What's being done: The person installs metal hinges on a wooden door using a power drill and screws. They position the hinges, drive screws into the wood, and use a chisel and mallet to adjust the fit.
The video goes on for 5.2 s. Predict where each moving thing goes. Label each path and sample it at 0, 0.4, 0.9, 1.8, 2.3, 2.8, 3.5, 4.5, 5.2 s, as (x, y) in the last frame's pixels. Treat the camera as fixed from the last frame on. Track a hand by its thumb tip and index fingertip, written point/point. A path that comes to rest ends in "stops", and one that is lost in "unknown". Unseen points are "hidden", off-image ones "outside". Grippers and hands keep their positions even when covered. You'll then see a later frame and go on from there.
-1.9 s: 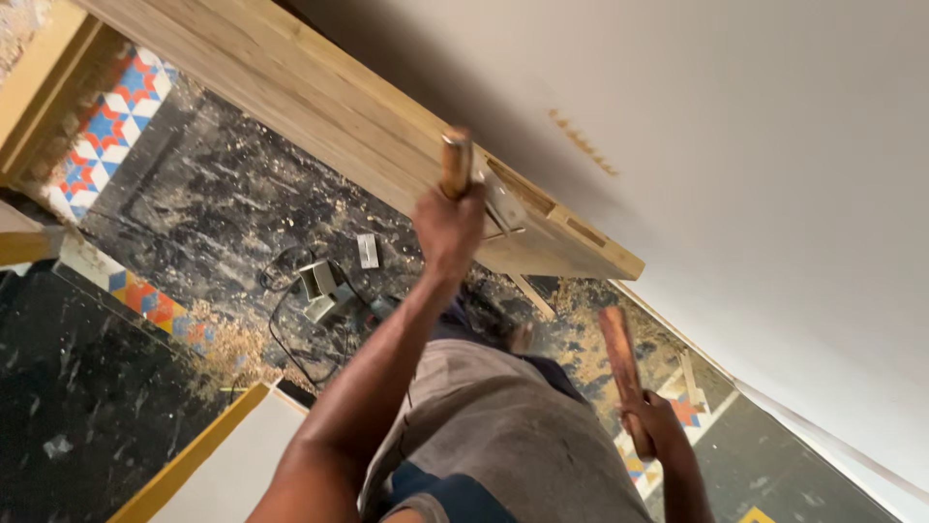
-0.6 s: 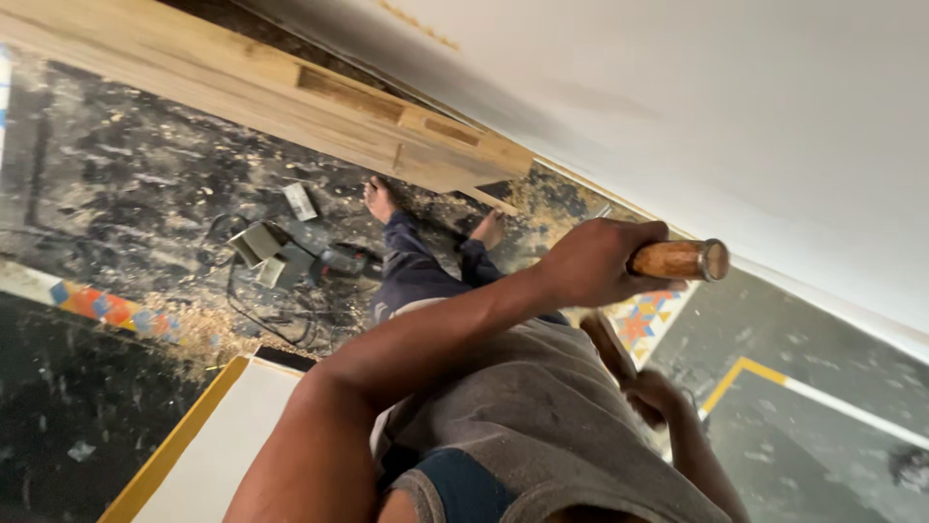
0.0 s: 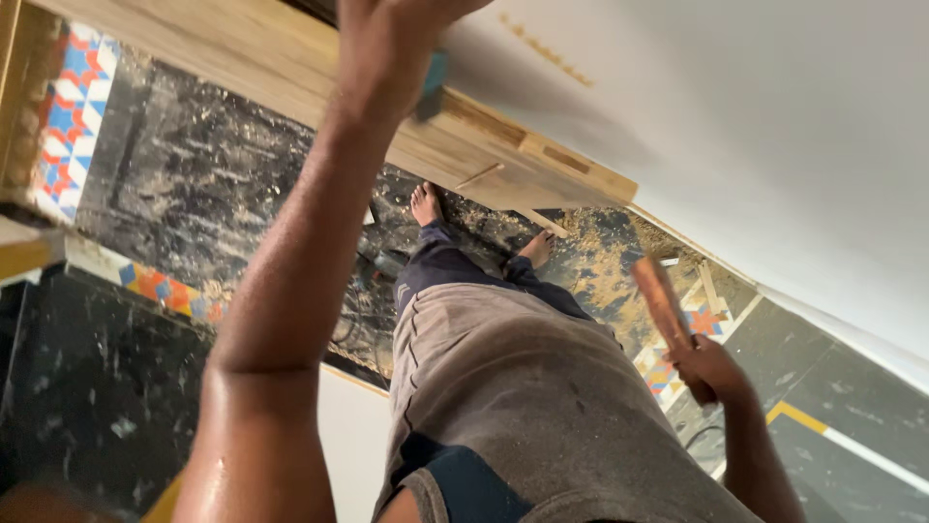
wooden-handled chisel: (440, 44) (689, 117) (680, 129) (711, 123) (707, 122) (708, 116) (705, 108) (681, 104) (703, 116)
wooden club mallet: (672, 327) (634, 334) (640, 339) (627, 344) (629, 346) (624, 343) (640, 335) (851, 346) (841, 314)
left hand: outside (728, 161)/(725, 110) (692, 166)/(684, 135) (701, 162)/(711, 145) (708, 157)/(725, 136) (700, 156)/(703, 134) (700, 124)/(678, 135) (678, 145)/(701, 119) (683, 159)/(701, 133)
right hand: (664, 359)/(674, 357) (630, 369)/(639, 366) (632, 373)/(641, 367) (631, 377)/(635, 370) (632, 376)/(637, 371) (632, 373)/(635, 370) (640, 372)/(647, 367) (757, 356)/(790, 358) (737, 347)/(775, 329)

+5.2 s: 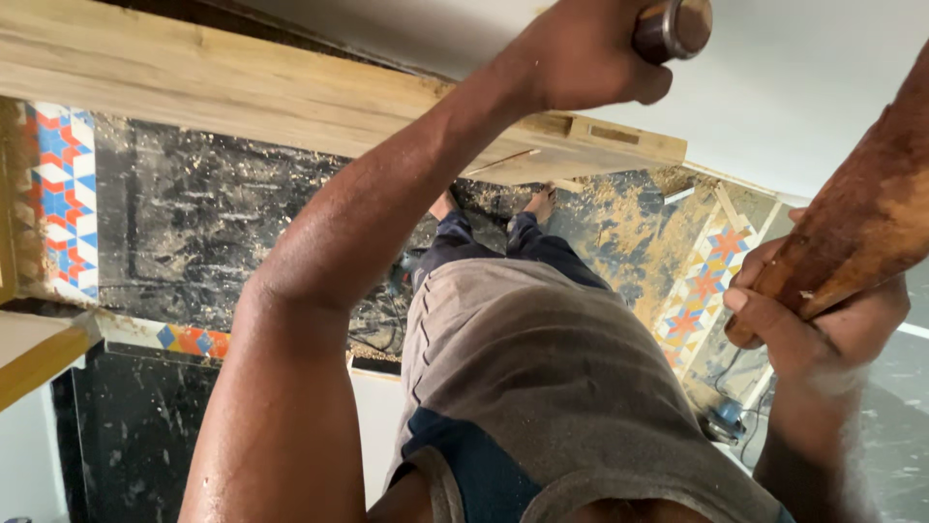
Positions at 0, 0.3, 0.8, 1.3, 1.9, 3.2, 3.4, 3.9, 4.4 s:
wooden-handled chisel: (650, 35) (644, 39) (644, 32) (634, 23) (522, 92) (586, 147) (589, 135) (640, 132) (618, 158)
wooden club mallet: (849, 218) (848, 263) (860, 264) (841, 240) (683, 157) (853, 284) (854, 303) (761, 234) (724, 263)
left hand: (641, 88)/(654, 54) (643, 90)/(648, 54) (642, 83)/(655, 42) (638, 68)/(647, 30) (614, 69)/(591, 51) (636, 169)/(646, 154) (644, 153)/(648, 134) (693, 144)/(701, 126) (710, 178)/(697, 156)
right hand: (740, 280)/(779, 251) (759, 297)/(822, 246) (774, 288)/(844, 232) (711, 263)/(765, 202) (679, 264)/(732, 197) (788, 346)/(796, 313) (798, 340)/(809, 314) (717, 299)/(734, 267) (705, 322)/(720, 292)

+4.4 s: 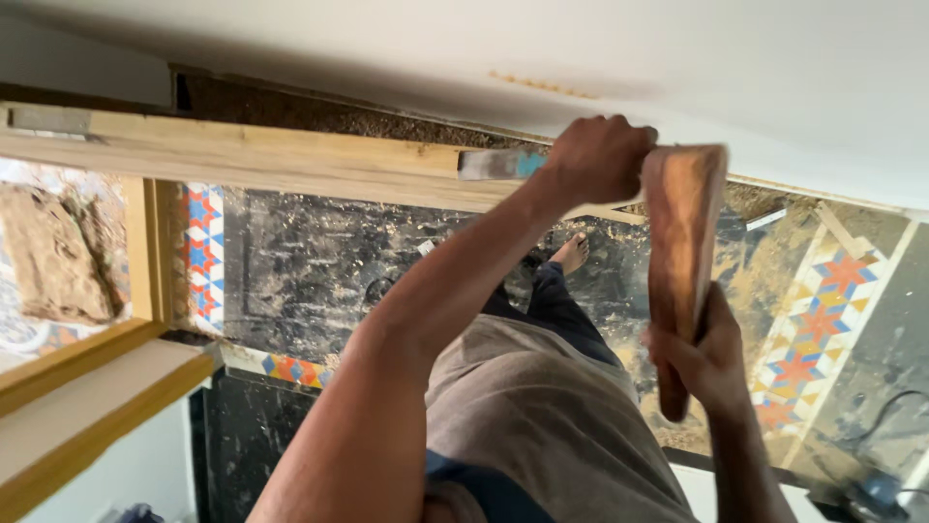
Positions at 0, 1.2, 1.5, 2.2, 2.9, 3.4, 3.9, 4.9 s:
wooden-handled chisel: (552, 164) (575, 158) (458, 93) (445, 93) (461, 79) (501, 68) (485, 74) (506, 74)
wooden club mallet: (681, 261) (690, 272) (745, 277) (763, 198) (752, 215) (927, 191) (869, 155) (625, 111)
left hand: (656, 169)/(644, 147) (632, 159)/(637, 134) (505, 123)/(460, 73) (481, 89)/(472, 99) (500, 62)/(487, 78) (538, 65)/(529, 50) (525, 59)/(508, 81) (539, 83)/(534, 73)
right hand: (660, 330)/(682, 296) (653, 340)/(674, 301) (689, 340)/(713, 299) (704, 315)/(742, 248) (689, 323)/(727, 260) (815, 333)/(840, 286) (786, 316)/(798, 306) (618, 255)/(666, 171)

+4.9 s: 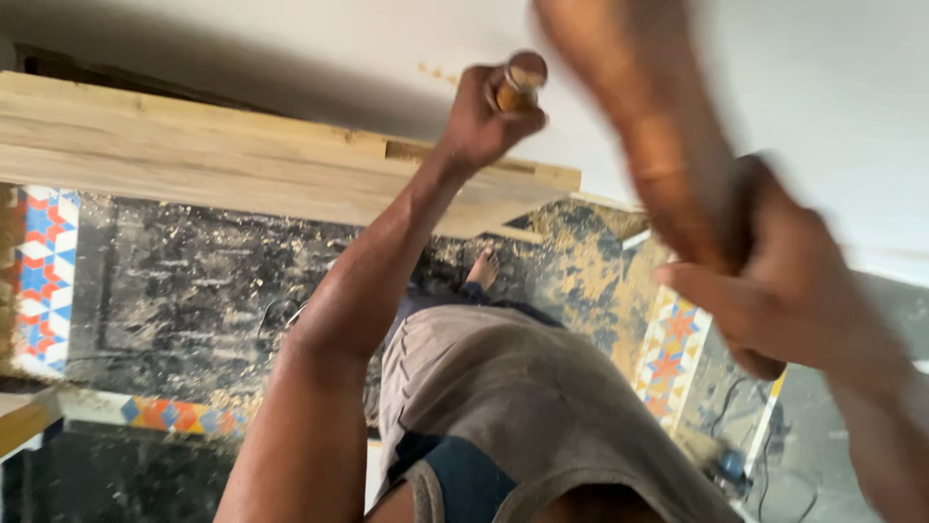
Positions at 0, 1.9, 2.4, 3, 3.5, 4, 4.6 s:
wooden-handled chisel: (511, 96) hidden (498, 127) (599, 290) (623, 307) (610, 301) (603, 305)
wooden club mallet: (660, 145) (690, 7) (610, 99) (633, 261) (663, 297) (646, 296) (639, 307)
right hand: (650, 265)/(685, 198) (500, 146)/(487, 65) (501, 173)/(483, 91) (630, 315)/(612, 252) (653, 336)/(651, 301) (643, 334)/(647, 305) (632, 337)/(639, 320)

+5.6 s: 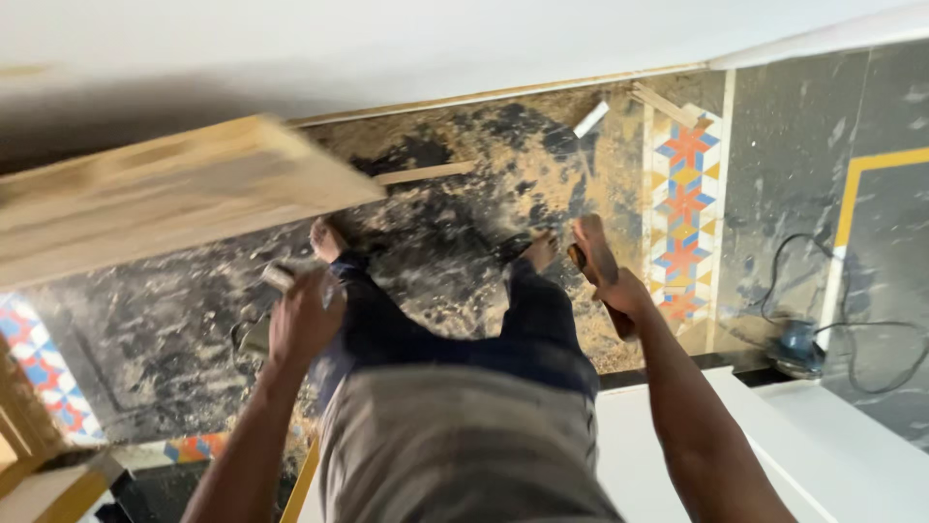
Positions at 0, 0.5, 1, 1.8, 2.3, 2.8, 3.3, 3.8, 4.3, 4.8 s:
wooden-handled chisel: (584, 264) (516, 229) (451, 196) stops
wooden club mallet: (604, 272) (532, 93) (438, 184) stops
steel butt hinge: (591, 119) hidden hidden (435, 265) outside outside (9, 264) outside (3, 285) outside
left hand: (343, 292)/(331, 274) (389, 277)/(364, 259) (382, 274)/(359, 254) (364, 296)/(371, 284) outside outside outside (11, 304)/outside (12, 304)/outside outside
right hand: (593, 292)/(611, 275) (529, 149)/(525, 125) unknown

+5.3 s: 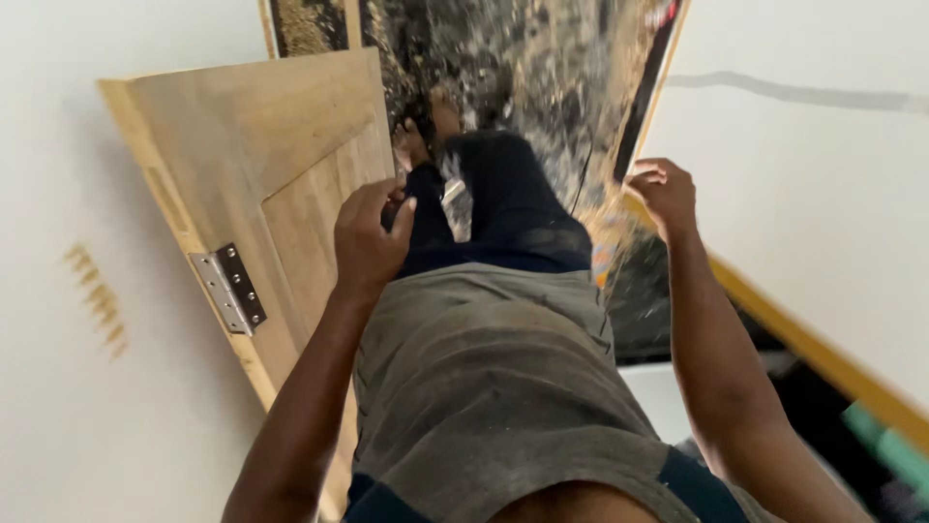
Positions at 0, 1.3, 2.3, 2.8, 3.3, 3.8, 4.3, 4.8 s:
corded power drill: (465, 127) (465, 127) (465, 127) (465, 127) (466, 125) (461, 128) (558, 123) (673, 159)
handful of small screws: hidden hidden (522, 128) (480, 119) hidden hidden hidden hidden
left hand: (414, 202)/(402, 184) (502, 167)/(493, 165) (499, 149)/(490, 152) (471, 100)/(487, 112) (480, 104)/(486, 127) (481, 128)/(480, 150) (516, 116)/(518, 135) (640, 132)/(643, 143)
right hand: (628, 183)/(636, 170) (494, 155)/(492, 147) (521, 127)/(521, 125) (513, 87)/(515, 77) (486, 134)/(481, 88) (462, 136)/(477, 98) (578, 144)/(590, 80) (671, 251)/(707, 137)

